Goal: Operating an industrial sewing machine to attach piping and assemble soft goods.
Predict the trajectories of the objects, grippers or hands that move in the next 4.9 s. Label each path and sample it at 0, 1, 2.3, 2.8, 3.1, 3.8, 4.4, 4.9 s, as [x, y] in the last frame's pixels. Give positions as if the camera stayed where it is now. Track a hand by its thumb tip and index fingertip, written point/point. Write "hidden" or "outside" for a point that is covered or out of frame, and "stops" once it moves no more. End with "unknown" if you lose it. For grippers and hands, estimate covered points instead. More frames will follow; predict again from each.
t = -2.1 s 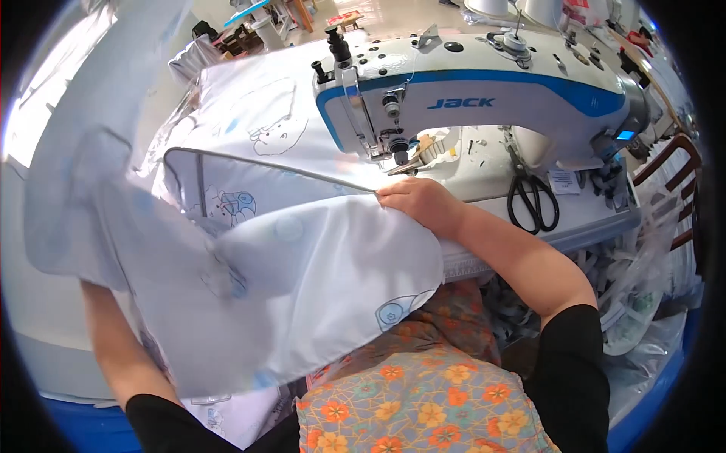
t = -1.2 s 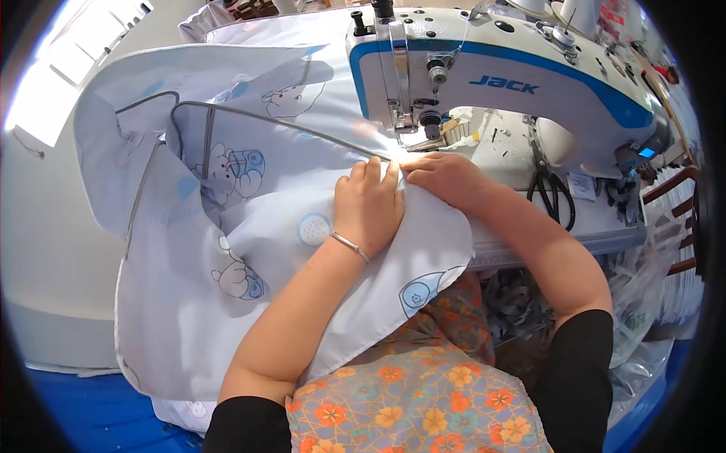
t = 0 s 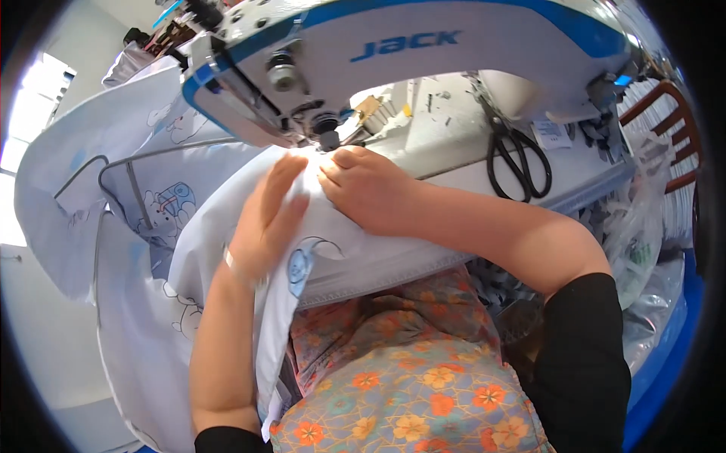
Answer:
large pale blue printed fabric cover: [187, 232] [189, 223] [196, 243] [141, 276] [196, 239] [188, 266] [186, 267] [193, 259]
left hand: [310, 208]/[301, 165] [248, 248]/[258, 226] [344, 236]/[343, 236] [226, 120]/[229, 119] [169, 210]/[159, 198] [322, 206]/[315, 170] [325, 196]/[326, 169] [332, 197]/[328, 167]
right hand: [348, 202]/[322, 175] [357, 202]/[332, 184] [350, 190]/[330, 172] [294, 304]/[267, 297] [372, 315]/[350, 308] [371, 335]/[351, 332] [351, 341]/[336, 338] [371, 336]/[364, 329]

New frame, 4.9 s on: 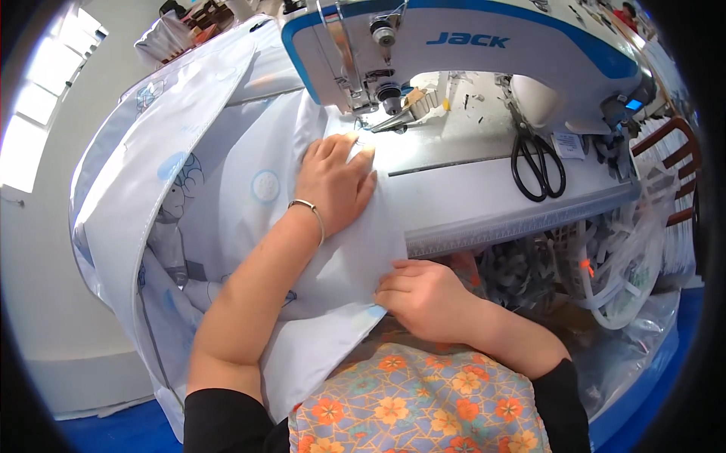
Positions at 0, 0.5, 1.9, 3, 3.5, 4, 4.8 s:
large pale blue printed fabric cover: [221, 215] [222, 217] [240, 218] [205, 176] [203, 202] [248, 219] [216, 205]
left hand: [367, 175]/[367, 147] [371, 174]/[364, 158] [248, 115]/[239, 121] [356, 57]/[357, 43] [352, 60]/[329, 54] [278, 138]/[280, 135] [297, 175]/[311, 162]
right hand: [392, 311]/[385, 304] [397, 286]/[380, 280] [391, 259]/[369, 257] [382, 292]/[367, 286] [392, 288]/[367, 284] [389, 288]/[365, 284] [385, 291]/[363, 287]

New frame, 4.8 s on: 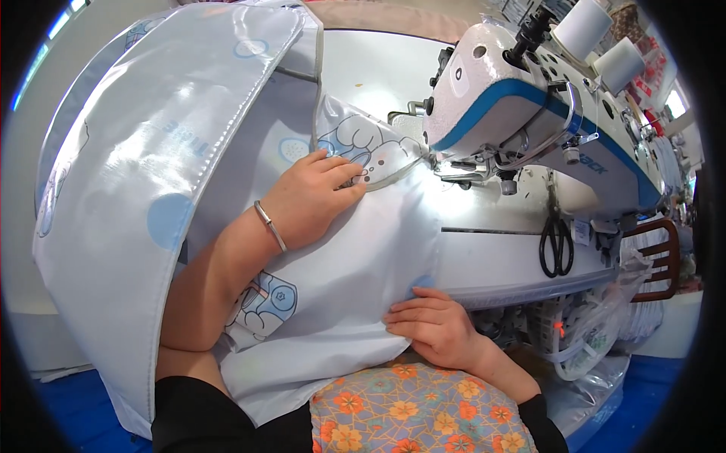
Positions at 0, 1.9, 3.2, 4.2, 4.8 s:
large pale blue printed fabric cover: [227, 198] [283, 228] [199, 93] stops
grey-edged puppy print panel: hidden hidden [305, 222] [253, 275] [261, 266]
left hand: [344, 196]/[363, 186] [346, 163]/[357, 133] [138, 148]/[139, 130] [420, 224]/[431, 199] [423, 204]/[429, 190]
right hand: [408, 334]/[393, 330] [471, 345]/[467, 342] [422, 295]/[444, 256] [406, 317]/[392, 307] [414, 308]/[406, 297]

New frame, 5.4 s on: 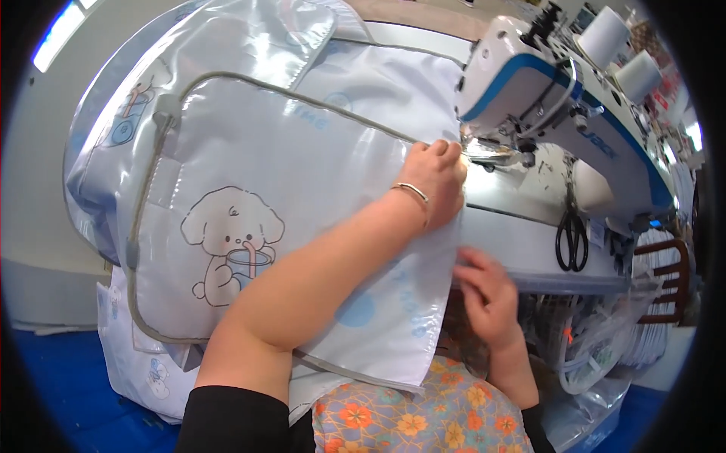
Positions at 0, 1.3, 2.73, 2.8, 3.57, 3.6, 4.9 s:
large pale blue printed fabric cover: [255, 54] [255, 54] [255, 54] [255, 54] [292, 53] [291, 54] [326, 54]
grey-edged puppy print panel: [289, 221] [308, 229] [302, 230] [301, 229] [311, 226] stops
black scissors: [571, 224] [524, 229] [489, 221] [501, 232] [565, 230] stops
left hand: [454, 189]/[455, 175] [451, 187]/[451, 175] [450, 179]/[456, 162] [449, 179]/[455, 161] [446, 183]/[453, 167] [445, 184]/[452, 168] [421, 163]/[436, 151]
right hand: [470, 283]/[463, 268] [525, 244]/[533, 211] [492, 233]/[500, 211] [502, 242]/[510, 219] [477, 184]/[471, 169] [476, 184]/[469, 169] [390, 359]/[388, 351]

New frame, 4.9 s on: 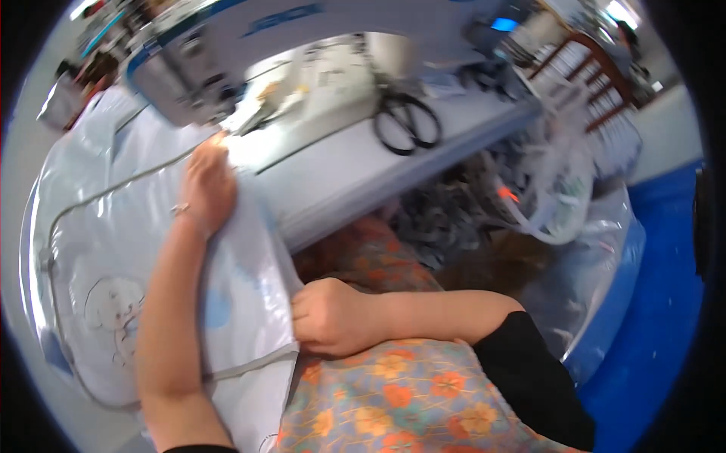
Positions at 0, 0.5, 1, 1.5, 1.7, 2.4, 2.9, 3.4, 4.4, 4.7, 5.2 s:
large pale blue printed fabric cover: [113, 147] [88, 160] [104, 154] [104, 154] [104, 154] [103, 155] [95, 154] [85, 153] [245, 346] [236, 322] [163, 344]
grey-edged puppy print panel: [153, 277] [155, 255] [157, 253] [141, 263] [146, 263] [151, 264] [153, 269] [148, 260] [138, 247] [129, 236] [125, 229]
grey webbing strap: hidden hidden [335, 215] [127, 186] [144, 205] [132, 197] [140, 200] [129, 191] [134, 187] stops
left hand: [219, 164]/[224, 145] [215, 169]/[215, 148] [320, 232]/[337, 193] [219, 157]/[222, 146] [238, 166]/[239, 149] [239, 160]/[236, 148] [234, 168]/[232, 151] [239, 168]/[234, 155] [236, 211]/[243, 175] [226, 194]/[231, 165] [233, 361]/[195, 325]
right hand: [302, 341]/[294, 334] [498, 170]/[503, 174] [373, 232]/[360, 221] [248, 136]/[254, 137] [251, 136]/[255, 132] [269, 160]/[264, 155] [316, 320]/[295, 312] [308, 290]/[293, 283] [301, 242]/[282, 239] [288, 220]/[270, 217] [300, 289]/[280, 289]

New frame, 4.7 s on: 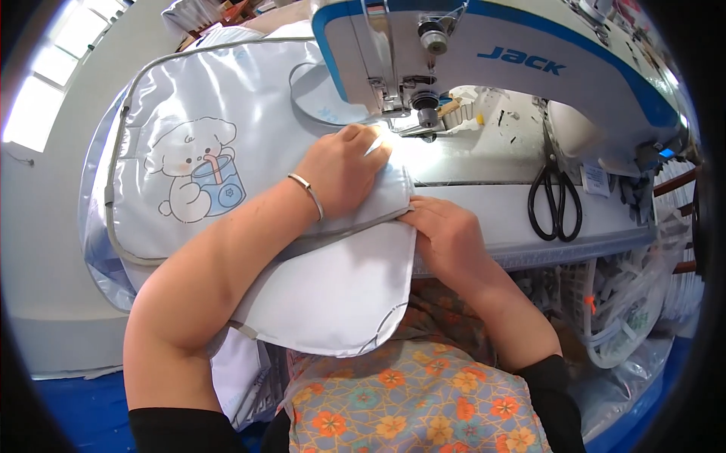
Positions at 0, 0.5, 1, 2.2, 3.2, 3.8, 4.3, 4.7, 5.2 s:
large pale blue printed fabric cover: [295, 289] [208, 262] [175, 199] [204, 225] [204, 201] [191, 194] stops
grey-edged puppy print panel: [250, 147] [246, 140] [255, 100] [257, 110] [275, 98] [262, 90] stops
grey webbing strap: [295, 96] [295, 96] [295, 96] [295, 96] [366, 48] [317, 105] [370, 88] [382, 116] [388, 120]
left hand: [367, 169]/[387, 146] [270, 321]/[258, 267] [228, 239]/[243, 207] [388, 150]/[386, 138] [382, 76]/[373, 66] [362, 120]/[364, 104] [382, 139]/[390, 119] [388, 147]/[392, 145] [397, 159]/[401, 151]
right hand: [416, 228]/[402, 215] [390, 297]/[374, 286] [344, 253]/[338, 244] [418, 217]/[403, 191] [422, 184]/[403, 161] [383, 153]/[384, 130] [402, 148]/[402, 151] [415, 163]/[415, 156] [419, 193]/[410, 173]

